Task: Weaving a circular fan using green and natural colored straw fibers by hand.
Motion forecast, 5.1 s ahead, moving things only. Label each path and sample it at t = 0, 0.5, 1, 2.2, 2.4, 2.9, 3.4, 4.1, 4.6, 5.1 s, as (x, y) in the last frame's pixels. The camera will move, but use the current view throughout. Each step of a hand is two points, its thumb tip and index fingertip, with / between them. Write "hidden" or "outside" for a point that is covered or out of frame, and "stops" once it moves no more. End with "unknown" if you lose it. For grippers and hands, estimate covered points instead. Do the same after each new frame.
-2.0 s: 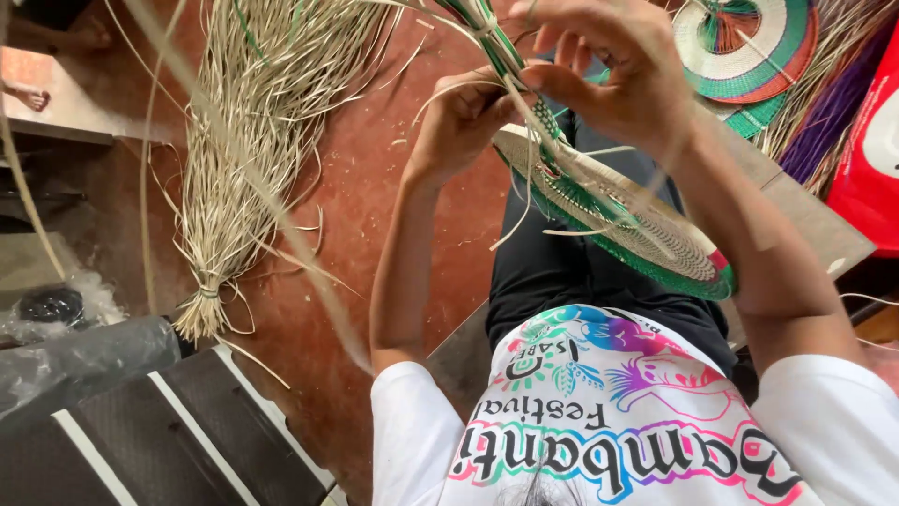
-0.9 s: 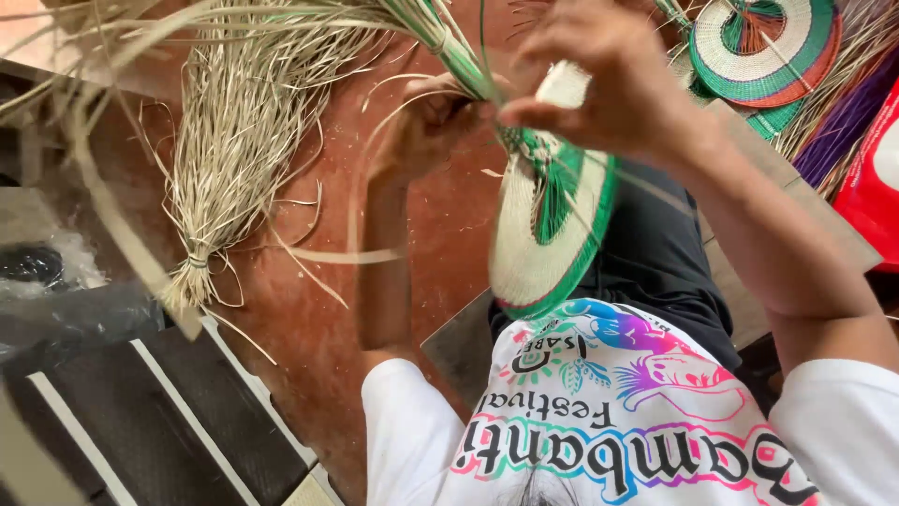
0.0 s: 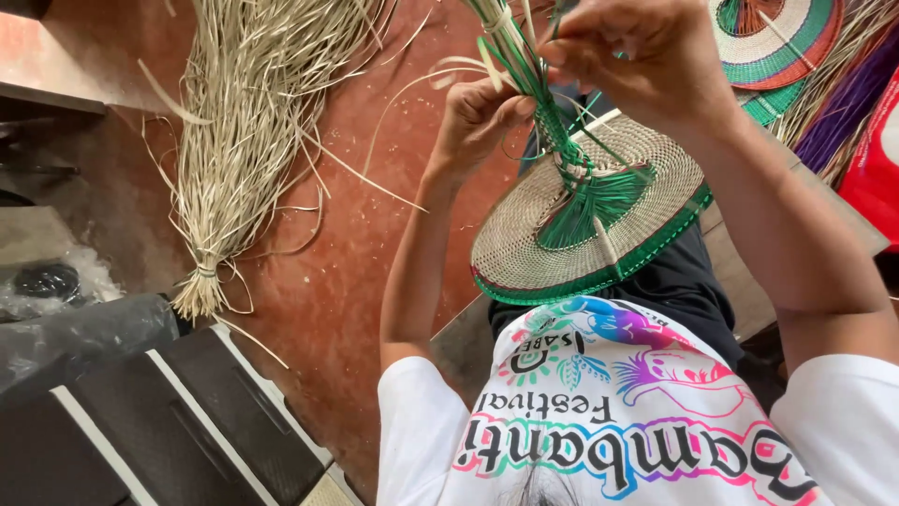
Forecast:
green and natural woven straw fan: (590, 197) (577, 215) (587, 198) (607, 197) (619, 190) (653, 247) (602, 188) (567, 219) (554, 196) (575, 201)
left hand: (531, 108)/(540, 91) (530, 94)/(542, 64) (541, 109)/(538, 104) (575, 104)/(567, 83) (575, 84)/(580, 77) (559, 69)/(567, 53) (546, 104)/(531, 99) (491, 95)/(490, 89) (492, 109)/(486, 112) (518, 119)/(523, 110)
right hand: (548, 61)/(547, 39) (540, 185)/(540, 173) (563, 68)/(548, 90) (583, 90)/(580, 85) (655, 0)/(625, 14) (554, 154)/(549, 150) (576, 116)/(549, 96) (512, 196)/(515, 187) (507, 108)/(493, 110) (490, 74)/(506, 58)

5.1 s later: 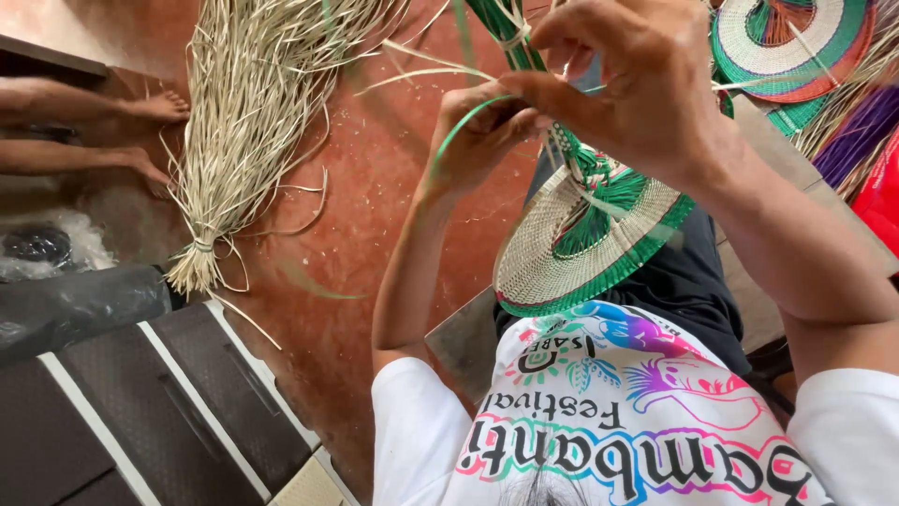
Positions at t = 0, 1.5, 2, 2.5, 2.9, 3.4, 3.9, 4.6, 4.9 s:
green and natural woven straw fan: (597, 204) (582, 208) (600, 198) (622, 190) (639, 211) (633, 212) (618, 195) (629, 226) (613, 195)
left hand: (541, 116)/(547, 107) (533, 74)/(539, 81) (554, 89)/(531, 104) (592, 57)/(595, 58) (608, 94)/(624, 52) (625, 78)/(625, 63) (602, 71)/(602, 64) (613, 63)/(610, 56) (599, 81)/(579, 77)
right hand: (519, 68)/(538, 51) (581, 167)/(565, 154) (586, 84)/(588, 77) unknown

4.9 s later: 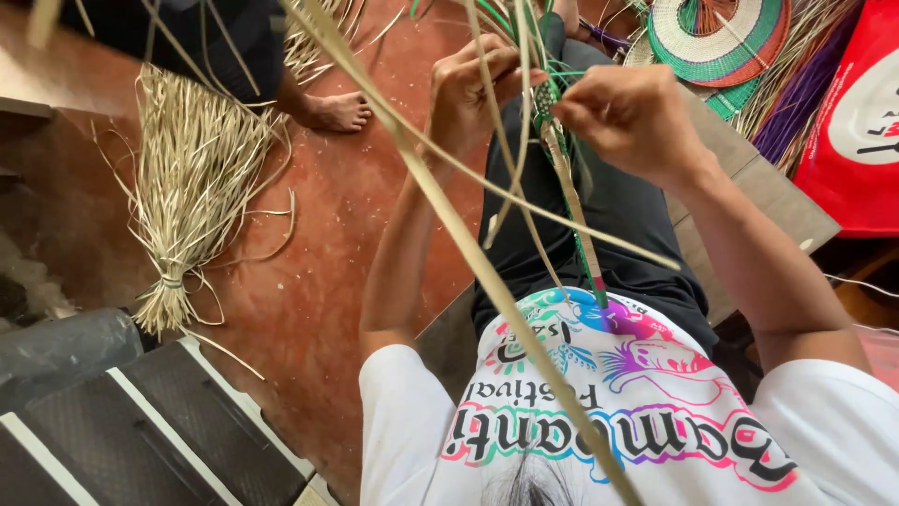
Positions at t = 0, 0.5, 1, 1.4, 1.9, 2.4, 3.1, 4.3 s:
green and natural woven straw fan: (567, 183) (552, 158) (540, 168) (530, 170) (564, 188) (563, 193) (545, 198) (589, 183)
left hand: (543, 76)/(524, 73) (506, 62)/(504, 63) (482, 57)/(477, 73) (477, 76)/(467, 71) (497, 81)/(506, 78) (513, 89)/(508, 81) (497, 66)/(469, 102) (537, 93)/(540, 66)
right hand: (558, 117)/(562, 109) (543, 12)/(533, 26) (491, 98)/(494, 98) (498, 95)/(506, 77) (497, 59)/(519, 46) (528, 122)/(539, 98) (549, 149)/(537, 144) (530, 105)/(546, 92)

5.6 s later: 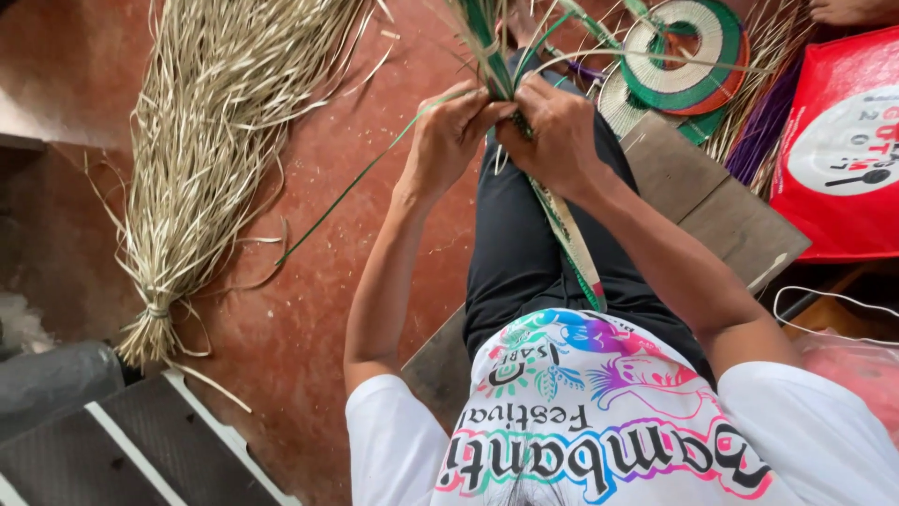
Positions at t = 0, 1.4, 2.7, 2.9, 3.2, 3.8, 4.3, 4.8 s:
green and natural woven straw fan: (556, 214) (534, 199) (519, 225) (513, 206) (514, 205) (525, 223) (539, 215) (539, 216)
left hand: (507, 110)/(502, 111) (487, 120)/(464, 126) (440, 117)/(423, 146) (445, 122)/(423, 142) (441, 121)/(431, 137) (466, 109)/(477, 93) (491, 130)/(478, 127) (481, 121)/(486, 114)
right hand: (503, 118)/(501, 100) (497, 115)/(510, 116) (472, 164)/(478, 164) (459, 120)/(465, 107) (441, 120)/(446, 117) (514, 176)/(519, 176) (505, 118)/(504, 116) (485, 123)/(479, 71)

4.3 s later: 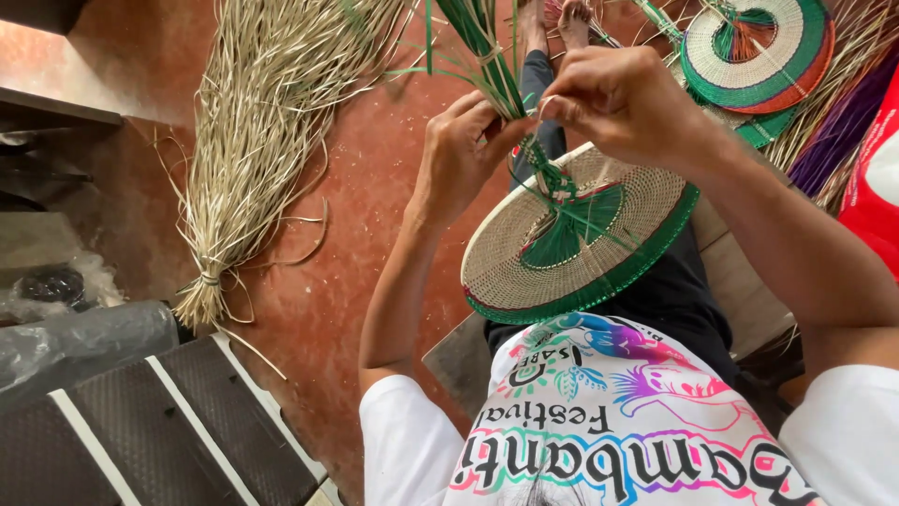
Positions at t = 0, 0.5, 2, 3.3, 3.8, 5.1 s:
green and natural woven straw fan: (576, 218) (575, 220) (597, 205) (592, 220) (581, 211) (567, 198)
left hand: (532, 127)/(518, 124) (521, 118)/(527, 110) (533, 103)/(539, 72) (545, 88)/(536, 90) (544, 79)/(516, 101) (538, 83)/(535, 83)
right hand: (547, 115)/(546, 113) (525, 121)/(522, 66) (533, 120)/(530, 98) (537, 105)/(549, 96) (535, 91)/(549, 89) (559, 89)/(561, 86)

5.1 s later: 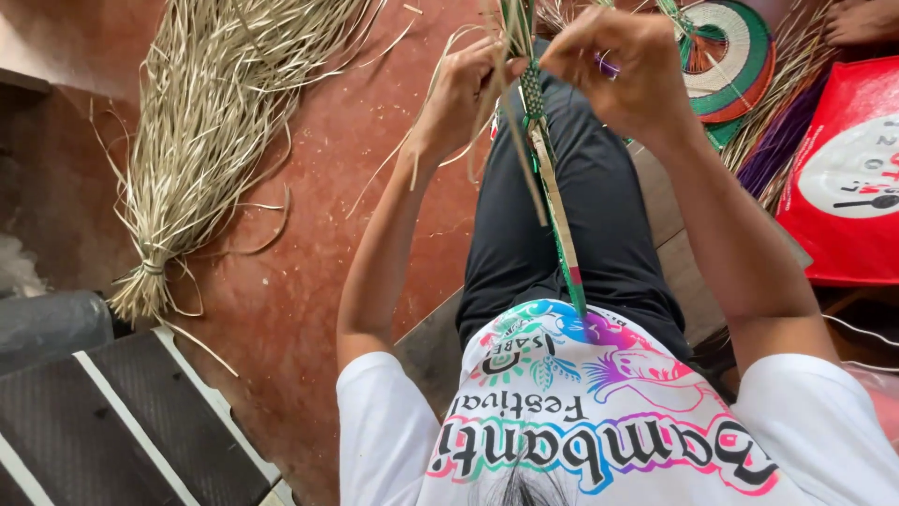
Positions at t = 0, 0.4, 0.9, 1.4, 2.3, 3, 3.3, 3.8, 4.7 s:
green and natural woven straw fan: (548, 183) (549, 182) (558, 173) (570, 204) (554, 207) (551, 212) (567, 206) (585, 202) (558, 182)
left hand: (523, 66)/(520, 66) (527, 63)/(504, 73) (494, 61)/(497, 60) (518, 89)/(516, 89) (515, 86)/(518, 76) (511, 79)/(489, 113) (531, 100)/(513, 106) (522, 99)/(527, 89) (511, 89)/(514, 78)
right hand: (544, 72)/(547, 68) (539, 84)/(551, 79) (558, 52)/(555, 58) (522, 113)/(542, 123) (512, 156)/(522, 129) (545, 148)/(541, 151) (546, 117)/(551, 113) (611, 52)/(597, 44) (565, 51)/(561, 46)

